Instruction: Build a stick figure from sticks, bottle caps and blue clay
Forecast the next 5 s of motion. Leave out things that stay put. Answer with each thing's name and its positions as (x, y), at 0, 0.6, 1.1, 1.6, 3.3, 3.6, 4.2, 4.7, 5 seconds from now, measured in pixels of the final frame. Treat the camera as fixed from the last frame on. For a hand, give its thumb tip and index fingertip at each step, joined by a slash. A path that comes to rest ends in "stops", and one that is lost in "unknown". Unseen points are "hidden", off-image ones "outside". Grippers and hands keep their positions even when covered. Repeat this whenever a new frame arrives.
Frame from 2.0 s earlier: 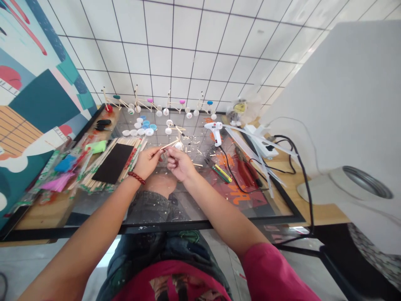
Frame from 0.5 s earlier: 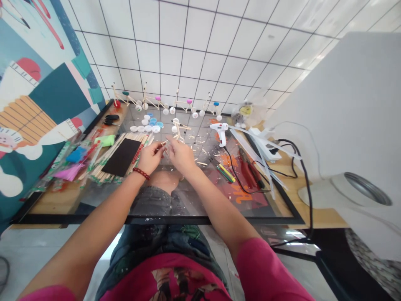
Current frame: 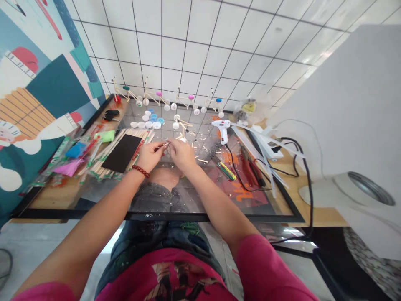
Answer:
white hot glue gun: (222, 126) (222, 126) (222, 126) (222, 126) (237, 115) (202, 138) (189, 144) stops
right hand: (171, 146)/(166, 141) (171, 145)/(166, 140) (171, 145)/(167, 139) (171, 145)/(167, 138) (229, 123)/(228, 118) (200, 145)/(197, 145) (188, 151)/(187, 150) (188, 150)/(185, 148) (187, 152)/(184, 149)

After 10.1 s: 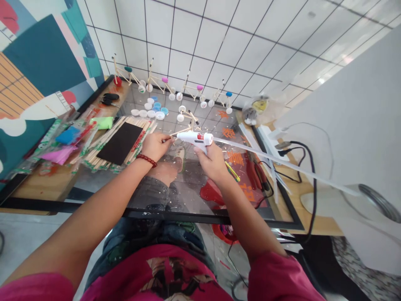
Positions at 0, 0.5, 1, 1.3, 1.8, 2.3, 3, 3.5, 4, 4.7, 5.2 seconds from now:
wooden stick frame with white cap wheel: (180, 132) (181, 133) (181, 131) (182, 131) (182, 131) (182, 132) (179, 135) (177, 137) (184, 142) (186, 143) (185, 136)
white hot glue gun: (196, 140) (197, 138) (194, 139) (197, 139) (198, 138) (195, 139) (205, 137) (200, 139) (226, 130) (242, 121) (238, 121)
left hand: (172, 140)/(172, 140) (171, 140)/(173, 139) (172, 140)/(173, 140) (172, 141)/(172, 141) (171, 141)/(171, 141) (172, 141)/(172, 141) (170, 143)/(170, 140) (168, 144)/(167, 134) (158, 139)/(158, 124) (183, 157)/(178, 145) (179, 149)/(176, 148)
right hand: (192, 148)/(191, 144) (192, 148)/(191, 143) (192, 148)/(190, 145) (192, 145)/(191, 150) (192, 146)/(190, 147) (191, 148)/(189, 143) (199, 142)/(193, 148) (192, 146)/(192, 144) (216, 137)/(214, 137) (231, 126)/(225, 126) (229, 125)/(231, 122)

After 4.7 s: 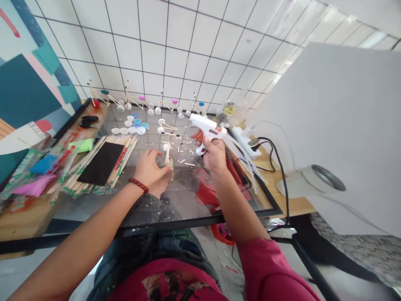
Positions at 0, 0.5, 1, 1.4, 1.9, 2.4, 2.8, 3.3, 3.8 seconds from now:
left hand: (168, 167)/(162, 157) (163, 160)/(160, 159) (159, 160)/(158, 158) (157, 160)/(156, 157) (160, 159)/(158, 157) stops
right hand: (201, 134)/(198, 134) (206, 131)/(207, 128) (210, 142)/(214, 139) (160, 149)/(164, 152) (156, 148)/(162, 153) stops

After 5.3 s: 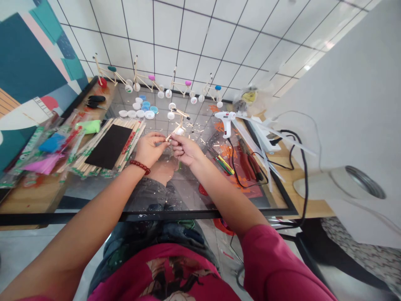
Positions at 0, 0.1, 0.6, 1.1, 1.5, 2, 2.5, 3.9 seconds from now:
left hand: (168, 143)/(169, 143) (168, 143)/(169, 143) (169, 143)/(169, 142) (169, 143)/(169, 143) (169, 143)/(169, 142) (169, 143)/(170, 142) (169, 143)/(171, 142) (155, 137)/(157, 140)
right hand: (164, 131)/(172, 137) (165, 131)/(172, 138) (165, 131)/(174, 138) (167, 133)/(173, 137) (167, 132)/(174, 137) (167, 133)/(172, 138) (166, 132)/(172, 137) (194, 125)/(193, 130)

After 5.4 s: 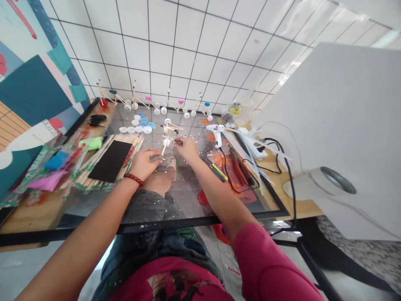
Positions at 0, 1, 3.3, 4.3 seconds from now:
stick fork with white cap wheel: (172, 125) (189, 115) (221, 208) (216, 155)
left hand: (161, 161)/(161, 158) (158, 173)/(157, 154) (197, 192)/(197, 172) (200, 165)/(186, 140)
right hand: (175, 146)/(173, 144) (191, 120)/(188, 122) (214, 180)/(206, 187) (215, 139)/(214, 145)

